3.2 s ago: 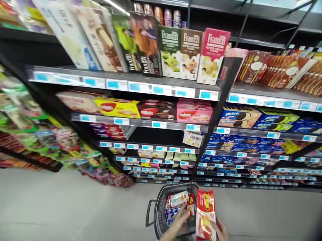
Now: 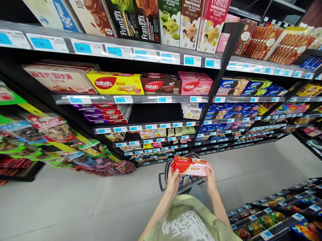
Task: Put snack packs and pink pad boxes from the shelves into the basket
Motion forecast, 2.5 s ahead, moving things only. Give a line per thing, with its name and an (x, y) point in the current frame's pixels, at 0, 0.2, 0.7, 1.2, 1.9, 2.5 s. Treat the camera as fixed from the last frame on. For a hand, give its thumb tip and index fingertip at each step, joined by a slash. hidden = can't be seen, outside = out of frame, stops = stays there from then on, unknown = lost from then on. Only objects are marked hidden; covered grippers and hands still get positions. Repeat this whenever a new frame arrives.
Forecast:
red and white strawberry pastry pack: (190, 167) (191, 166) (191, 165) (174, 169) (172, 173) (173, 168)
left hand: (178, 168)/(176, 159) (179, 167)/(176, 160) (180, 165)/(178, 160) (159, 170)/(158, 164) (158, 170)/(161, 165) (156, 172)/(156, 165)

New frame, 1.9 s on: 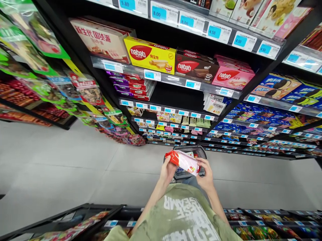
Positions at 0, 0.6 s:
right hand: (195, 171)/(196, 164) (193, 162)/(198, 155)

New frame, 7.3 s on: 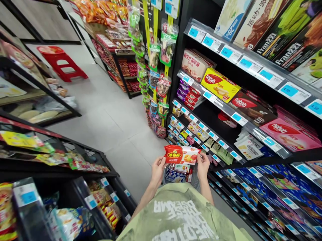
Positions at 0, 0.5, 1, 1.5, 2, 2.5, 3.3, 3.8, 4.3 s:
red and white strawberry pastry pack: (182, 155) (182, 156) (182, 158) (182, 161) (181, 157) (179, 156) (178, 160) (183, 157) (179, 164)
left hand: (166, 157)/(165, 158) (166, 156)/(164, 160) (168, 156)/(168, 157) (175, 161)/(174, 154) (169, 157)/(168, 155) (164, 157)/(163, 155) (165, 159)/(163, 150) (169, 159)/(170, 152) (170, 162)/(168, 157)
right hand: (198, 154)/(198, 153) (197, 154)/(197, 154) (188, 167)/(193, 152) (191, 162)/(187, 161) (188, 164)/(194, 151) unknown

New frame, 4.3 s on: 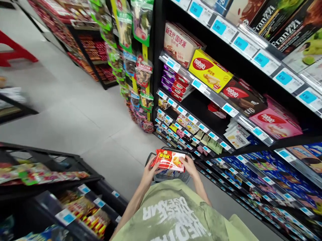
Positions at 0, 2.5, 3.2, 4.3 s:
red and white strawberry pastry pack: (170, 160) (217, 108) stops
white and green fruit pie pack: (174, 160) (174, 160) (175, 160) (161, 180)
left hand: (160, 161)/(157, 155) (156, 192)/(153, 193) (160, 191)/(156, 188) (154, 173)/(153, 176)
right hand: (179, 157)/(181, 154) (177, 169)/(177, 167) (168, 163)/(169, 155) (167, 163)/(169, 155)

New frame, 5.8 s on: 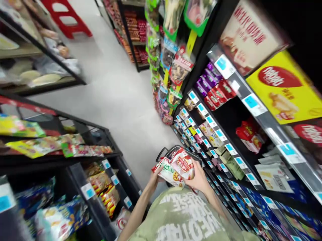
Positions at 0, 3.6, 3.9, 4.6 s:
white and green fruit pie pack: (169, 173) (149, 185) (151, 184) (151, 183)
red and white snack pack with round logo: (183, 163) (234, 132) (233, 131) (228, 114)
left hand: (164, 167)/(165, 167) (141, 184)/(141, 184) (143, 183)/(143, 183) (144, 182)/(144, 181)
right hand: (184, 180)/(190, 158) (232, 125)/(240, 127) (225, 133)/(238, 130) (219, 117)/(227, 112)

